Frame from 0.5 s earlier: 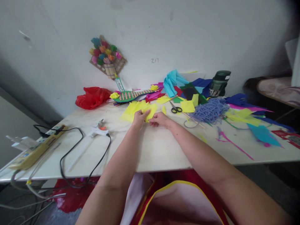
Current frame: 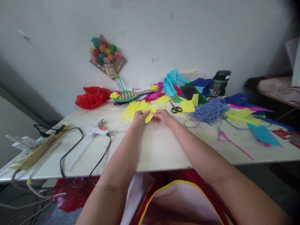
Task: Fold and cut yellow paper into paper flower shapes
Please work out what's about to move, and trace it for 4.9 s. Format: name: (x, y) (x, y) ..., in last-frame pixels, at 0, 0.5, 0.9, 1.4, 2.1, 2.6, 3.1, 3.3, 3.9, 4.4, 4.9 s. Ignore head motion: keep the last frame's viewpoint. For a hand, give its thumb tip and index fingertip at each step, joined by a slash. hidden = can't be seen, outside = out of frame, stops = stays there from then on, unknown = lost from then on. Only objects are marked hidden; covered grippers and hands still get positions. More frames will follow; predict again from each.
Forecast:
right hand: (151, 113)/(153, 117) (154, 111)/(155, 115) (154, 111)/(156, 112) (153, 114)/(156, 114) (154, 114)/(155, 112) (156, 115)/(154, 112) (157, 115)/(155, 113) (157, 115)/(154, 113) (157, 109)/(156, 112) (155, 111)/(158, 115) (155, 110)/(157, 115)

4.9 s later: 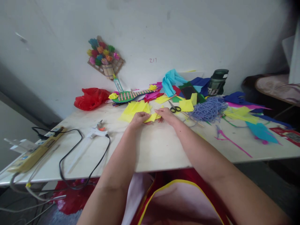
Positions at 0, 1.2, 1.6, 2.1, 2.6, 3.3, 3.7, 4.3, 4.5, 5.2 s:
left hand: (151, 115)/(151, 117) (150, 114)/(147, 119) (144, 109)/(144, 117) (151, 117)/(148, 120) (149, 113)/(148, 116) (149, 116)/(148, 115) (149, 116)/(148, 114) (147, 115)/(149, 112) (146, 116)/(149, 112) (143, 113)/(148, 113)
right hand: (154, 110)/(156, 115) (152, 114)/(155, 116) (153, 113)/(155, 115) (153, 111)/(153, 116) (151, 116)/(153, 116) (152, 116)/(153, 115) (152, 115)/(152, 112) (155, 114)/(153, 112) (155, 114)/(154, 112) (155, 110)/(154, 112)

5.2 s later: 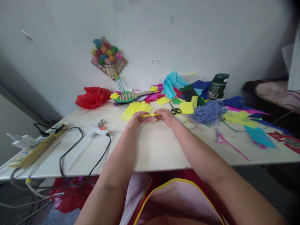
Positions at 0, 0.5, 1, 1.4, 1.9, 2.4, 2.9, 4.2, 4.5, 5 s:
left hand: (144, 114)/(149, 114) (146, 118)/(150, 114) (152, 118)/(148, 122) (151, 116)/(147, 121) (151, 116)/(148, 121) (151, 116)/(148, 121) (151, 116)/(148, 120) (150, 115)/(149, 119) (150, 120)/(149, 120) (150, 118)/(150, 120)
right hand: (156, 111)/(155, 113) (155, 114)/(154, 112) (153, 116)/(151, 114) (158, 114)/(154, 112) (157, 114)/(155, 113) (159, 112)/(158, 111) (155, 112)/(156, 115) (155, 113)/(157, 114) (157, 111)/(160, 113) (158, 110)/(161, 111)

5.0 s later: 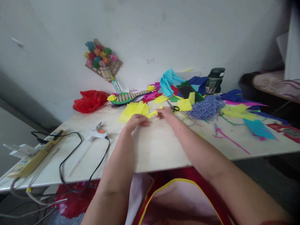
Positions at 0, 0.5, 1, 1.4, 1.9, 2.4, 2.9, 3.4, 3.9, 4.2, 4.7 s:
left hand: (148, 118)/(148, 120) (146, 116)/(147, 113) (146, 116)/(147, 115) (145, 117)/(147, 116) (149, 117)/(146, 122) (149, 115)/(147, 122) (152, 117)/(150, 120) (152, 118)/(150, 121) (152, 118)/(150, 121) (153, 117)/(151, 120) (153, 117)/(150, 123)
right hand: (156, 110)/(158, 110) (156, 109)/(158, 110) (155, 110)/(158, 111) (154, 110)/(157, 112) (151, 112)/(156, 114) (152, 112)/(156, 115) (150, 114)/(154, 117) (151, 113)/(154, 117) (153, 111)/(154, 116) (153, 110)/(155, 115) (153, 110)/(156, 115)

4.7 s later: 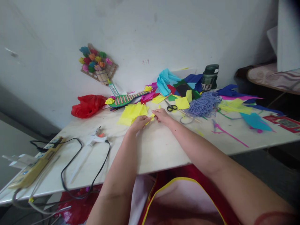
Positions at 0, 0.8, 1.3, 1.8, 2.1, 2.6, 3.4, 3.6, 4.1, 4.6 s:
rolled yellow crepe paper piece: (152, 117) (152, 116) (153, 119) (147, 116) (144, 116) (143, 116) (164, 106) (163, 107) (161, 111) hidden
left hand: (151, 118)/(149, 123) (149, 117)/(147, 121) (149, 119)/(145, 123) (144, 113)/(140, 118) (139, 111)/(136, 117) (135, 109)/(136, 115) (132, 109)/(136, 112) (132, 110)/(135, 113) (142, 116)/(141, 116) (137, 110)/(137, 107)
right hand: (151, 111)/(155, 116) (153, 109)/(155, 114) (151, 115)/(154, 118) (148, 114)/(154, 118) (147, 117)/(149, 120) (148, 116)/(149, 119) (166, 106)/(166, 103) (166, 109)/(166, 105) (163, 108)/(165, 109) (155, 112)/(154, 113)

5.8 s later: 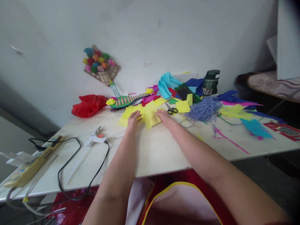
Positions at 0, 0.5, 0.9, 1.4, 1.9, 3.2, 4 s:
yellow crepe paper sheet: (150, 115) (149, 121) (150, 122) (152, 124) (152, 125) stops
left hand: (140, 112)/(140, 111) (144, 116)/(143, 117) (145, 118)/(145, 119) (146, 121)/(147, 120) stops

